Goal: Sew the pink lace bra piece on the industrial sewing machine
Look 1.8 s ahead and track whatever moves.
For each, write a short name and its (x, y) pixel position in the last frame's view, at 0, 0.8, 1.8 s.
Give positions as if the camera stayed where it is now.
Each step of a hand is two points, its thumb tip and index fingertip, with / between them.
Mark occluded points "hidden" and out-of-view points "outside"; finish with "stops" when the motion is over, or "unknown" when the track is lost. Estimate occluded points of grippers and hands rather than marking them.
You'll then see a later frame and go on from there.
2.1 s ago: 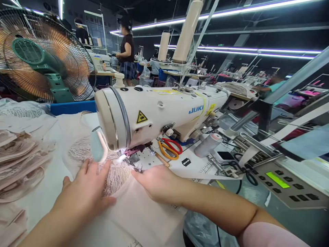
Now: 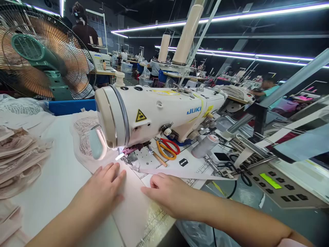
pink lace bra piece: (108, 165) (102, 156) (89, 134)
left hand: (116, 192)/(123, 174) (121, 201)/(133, 194) (120, 181)/(123, 173)
right hand: (160, 198)/(145, 194) (152, 193)/(137, 185) (142, 187)/(127, 166)

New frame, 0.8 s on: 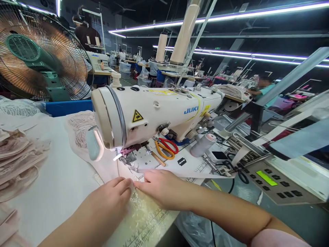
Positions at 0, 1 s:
pink lace bra piece: (100, 156) (86, 135)
left hand: (120, 201)/(132, 194) (119, 181)/(122, 173)
right hand: (151, 193)/(136, 185) (141, 187)/(125, 166)

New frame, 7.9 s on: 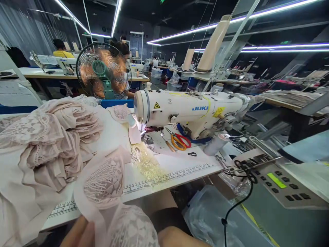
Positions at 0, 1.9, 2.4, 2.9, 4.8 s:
pink lace bra piece: hidden hidden (155, 232) (159, 228) (174, 223)

